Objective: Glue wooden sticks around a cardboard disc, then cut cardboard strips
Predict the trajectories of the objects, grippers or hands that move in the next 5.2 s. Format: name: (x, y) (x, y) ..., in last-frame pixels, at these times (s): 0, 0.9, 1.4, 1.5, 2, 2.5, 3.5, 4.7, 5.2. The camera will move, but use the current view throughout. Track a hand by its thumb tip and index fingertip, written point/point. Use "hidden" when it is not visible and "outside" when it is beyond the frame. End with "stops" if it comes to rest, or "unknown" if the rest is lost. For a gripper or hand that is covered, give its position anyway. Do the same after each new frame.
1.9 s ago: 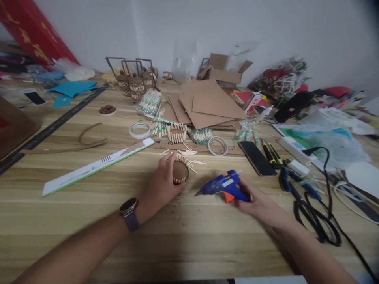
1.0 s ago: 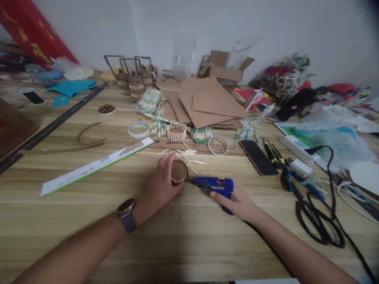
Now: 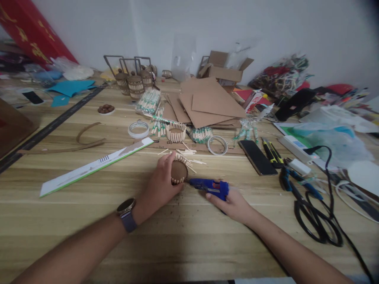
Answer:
blue hot glue gun: (211, 187) (211, 187) (213, 185) (218, 182) (213, 197) (213, 201) stops
short wooden stick: hidden hidden hidden hidden hidden (193, 154) (186, 177) hidden hidden
right hand: (204, 193)/(199, 191) (204, 193)/(199, 190) (206, 190)/(202, 187) (209, 188)/(207, 189) (210, 201)/(223, 204) (202, 161)/(197, 162) (189, 179)/(188, 180) (197, 178)/(190, 175) (227, 186)/(228, 200)

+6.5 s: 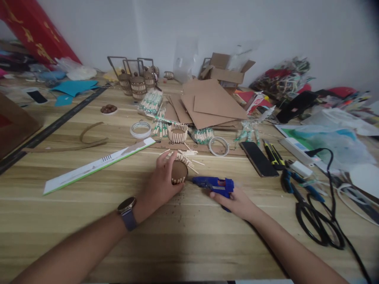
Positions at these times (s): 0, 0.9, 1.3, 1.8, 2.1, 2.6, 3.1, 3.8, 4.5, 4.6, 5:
blue hot glue gun: (216, 185) (210, 189) (210, 189) (210, 189) (211, 189) (225, 194) (215, 200) stops
short wooden stick: hidden hidden hidden hidden hidden hidden hidden (195, 156) (188, 177) stops
right hand: (208, 194)/(204, 192) (205, 195)/(204, 193) (205, 194)/(202, 192) (205, 195)/(202, 192) (204, 194)/(201, 192) (221, 199)/(222, 209) (211, 192)/(225, 193) (201, 160)/(196, 162) (193, 178)/(188, 180) (191, 178)/(186, 180) (188, 179)/(186, 181)

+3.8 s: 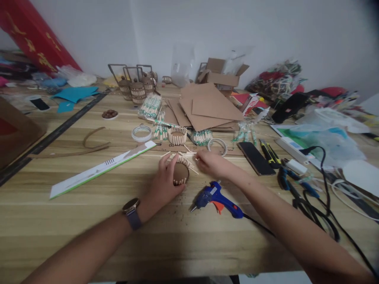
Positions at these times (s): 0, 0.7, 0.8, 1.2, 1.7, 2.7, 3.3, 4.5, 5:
blue hot glue gun: (214, 197) (214, 197) (214, 197) (214, 197) (214, 197) (214, 197) (215, 197) (213, 182) (211, 184)
short wooden stick: (194, 158) (189, 178) (188, 177) (187, 179) (187, 179) hidden hidden hidden hidden
right hand: (200, 161)/(196, 163) (193, 178)/(189, 181) (192, 178)/(187, 180) (189, 180)/(187, 182) (190, 180)/(187, 181) (198, 176)/(195, 171) (229, 209)/(225, 204) (206, 189)/(201, 186) (204, 189)/(200, 187)

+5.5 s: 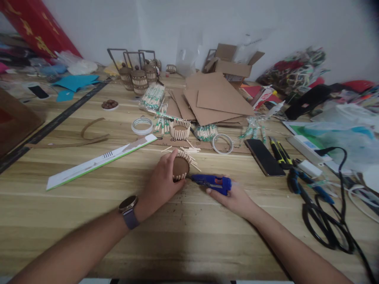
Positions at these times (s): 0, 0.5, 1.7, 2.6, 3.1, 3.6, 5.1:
blue hot glue gun: (213, 183) (213, 183) (213, 184) (214, 198) stops
short wooden stick: hidden hidden hidden (196, 167) (195, 166) (195, 163) (187, 174)
right hand: (205, 188)/(201, 185) (205, 189)/(201, 187) (204, 188)/(201, 185) (208, 205)/(220, 208) (201, 170)/(201, 169) (204, 170)/(199, 170) (189, 176)/(189, 177)

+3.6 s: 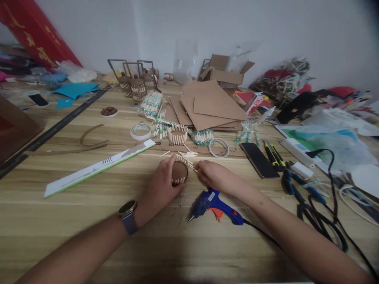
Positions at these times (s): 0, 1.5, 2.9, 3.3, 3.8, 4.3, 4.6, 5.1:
blue hot glue gun: (213, 204) (213, 204) (213, 204) (215, 203) (217, 180) (212, 186) stops
short wooden stick: (193, 167) (185, 178) hidden hidden hidden hidden hidden hidden
right hand: (202, 174)/(197, 174) (187, 180)/(187, 181) unknown

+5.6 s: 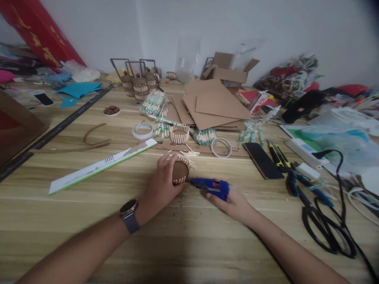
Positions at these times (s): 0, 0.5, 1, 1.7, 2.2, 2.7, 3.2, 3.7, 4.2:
blue hot glue gun: (211, 187) (211, 187) (218, 179) (214, 201) stops
short wooden stick: hidden hidden hidden hidden (184, 150) (196, 153) (188, 177) stops
right hand: (205, 193)/(202, 191) (205, 193)/(203, 193) (209, 188)/(209, 190) (209, 180)/(219, 183) (185, 155)/(186, 156) (199, 155)/(196, 154) (192, 176)/(188, 178) (190, 178)/(185, 175) (188, 177)/(185, 179)

